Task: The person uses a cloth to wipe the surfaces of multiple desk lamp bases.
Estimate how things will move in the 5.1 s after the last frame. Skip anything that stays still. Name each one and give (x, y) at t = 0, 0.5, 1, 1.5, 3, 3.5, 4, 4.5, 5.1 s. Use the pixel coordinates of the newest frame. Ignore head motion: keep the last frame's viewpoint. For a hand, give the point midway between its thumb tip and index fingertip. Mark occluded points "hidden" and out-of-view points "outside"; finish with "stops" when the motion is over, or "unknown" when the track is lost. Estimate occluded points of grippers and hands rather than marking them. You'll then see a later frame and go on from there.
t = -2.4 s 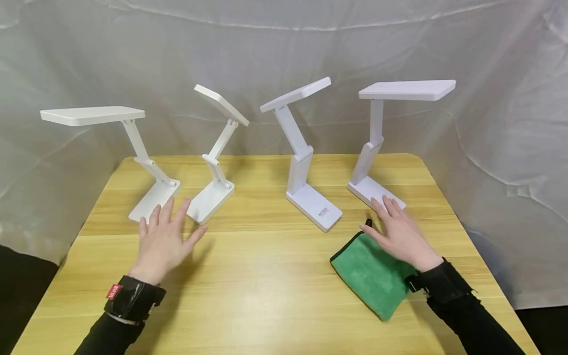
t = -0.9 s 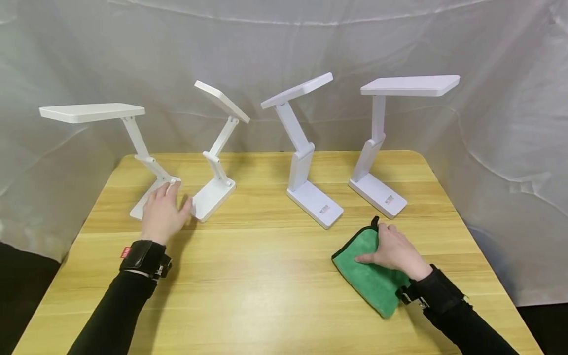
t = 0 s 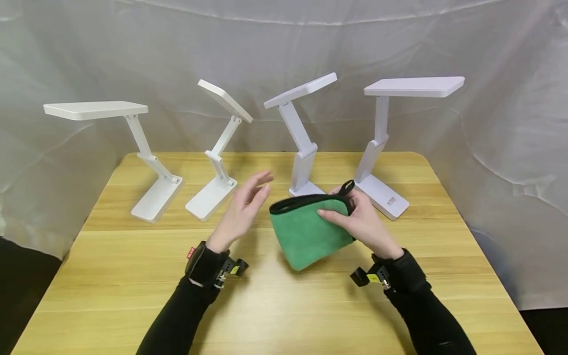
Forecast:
green cloth with black trim: (311, 231) (304, 216) (285, 206) (287, 206) (279, 226) (285, 225) (289, 227) (296, 228) (304, 227)
white folding desk lamp: (145, 150) (145, 150) (145, 150) (145, 150) (146, 151) (140, 162) (144, 194) (190, 201) (239, 198)
left hand: (271, 179) (294, 199) (274, 190) (278, 187) (170, 193) (167, 208) (169, 238) (210, 243) (243, 233)
right hand: (326, 206) (321, 187) (295, 206) (300, 211) (290, 208) (296, 209) (300, 211) (305, 214) (312, 211)

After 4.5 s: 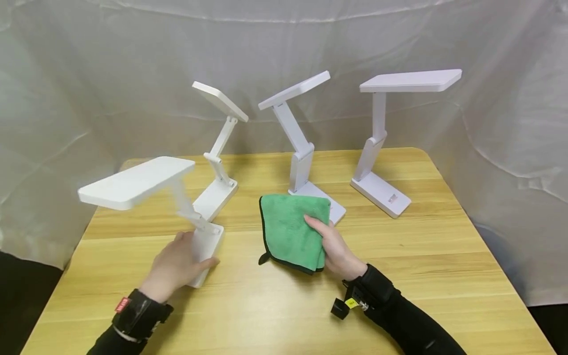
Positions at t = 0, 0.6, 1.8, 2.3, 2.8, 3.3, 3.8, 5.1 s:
green cloth with black trim: (294, 231) (302, 229) (282, 251) (272, 239) (283, 249) (271, 238) (284, 239) (276, 235)
white folding desk lamp: (185, 207) (234, 202) (243, 200) stops
left hand: (209, 247) (241, 236) (252, 221) (254, 232) (254, 233) (253, 233) (252, 236) (248, 237)
right hand: (304, 215) (311, 213) (278, 264) (268, 253) (280, 262) (263, 252) (275, 252) (262, 251)

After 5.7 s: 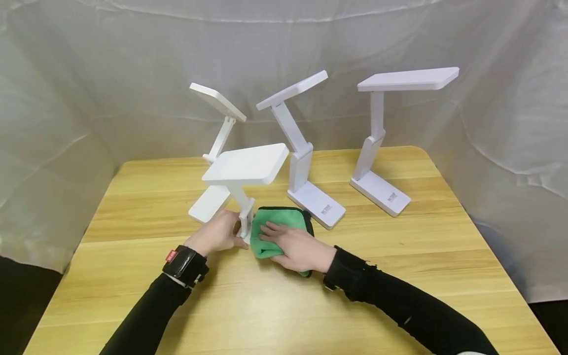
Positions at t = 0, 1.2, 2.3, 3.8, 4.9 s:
green cloth with black trim: (280, 233) (280, 243) (294, 242) (287, 240) (284, 245)
right hand: (267, 247) (269, 258) (281, 254) (274, 254) (273, 261)

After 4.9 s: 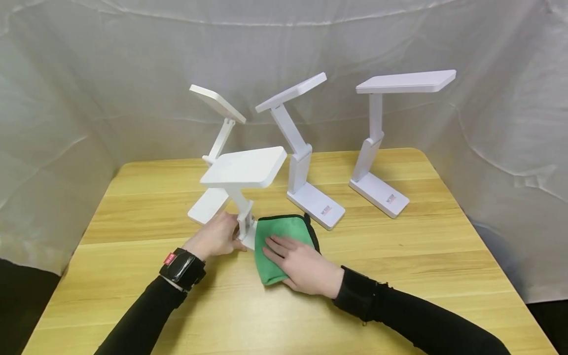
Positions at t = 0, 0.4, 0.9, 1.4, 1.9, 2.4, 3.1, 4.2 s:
green cloth with black trim: (284, 247) (286, 248) (279, 240) (277, 242) (279, 242) (288, 244) (278, 245) (299, 244)
right hand: (272, 262) (271, 265) (270, 259) (268, 260) (267, 245) (276, 249) (265, 249) (287, 247)

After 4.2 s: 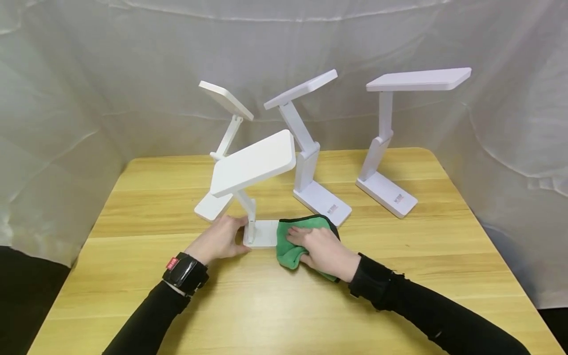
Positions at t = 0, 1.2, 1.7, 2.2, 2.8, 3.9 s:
green cloth with black trim: (305, 243) (289, 239) (303, 242) (281, 240) (294, 240) (297, 237)
right hand: (293, 246) (276, 245) (290, 245) (270, 246) (282, 245) (288, 243)

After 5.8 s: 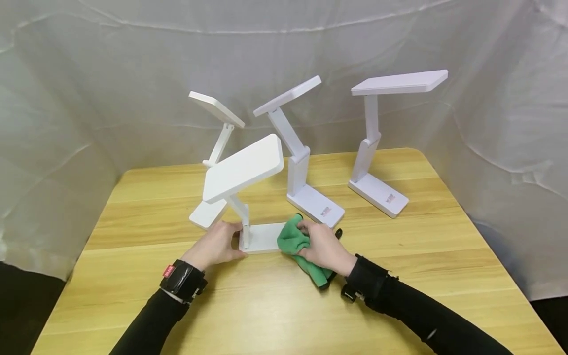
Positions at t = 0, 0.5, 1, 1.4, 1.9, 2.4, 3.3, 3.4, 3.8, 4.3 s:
green cloth with black trim: (305, 249) (308, 253) (302, 254) (296, 254) (281, 233) (292, 249) (290, 249) (285, 246) (291, 254) (284, 249)
white folding desk lamp: (242, 210) (242, 210) (244, 205) (249, 199) stops
left hand: (249, 246) (249, 245) (246, 237) (256, 230) stops
right hand: (298, 237) (303, 238) (293, 246) (286, 248) (271, 230) (282, 244) (284, 255) (280, 253) (289, 259) (281, 253)

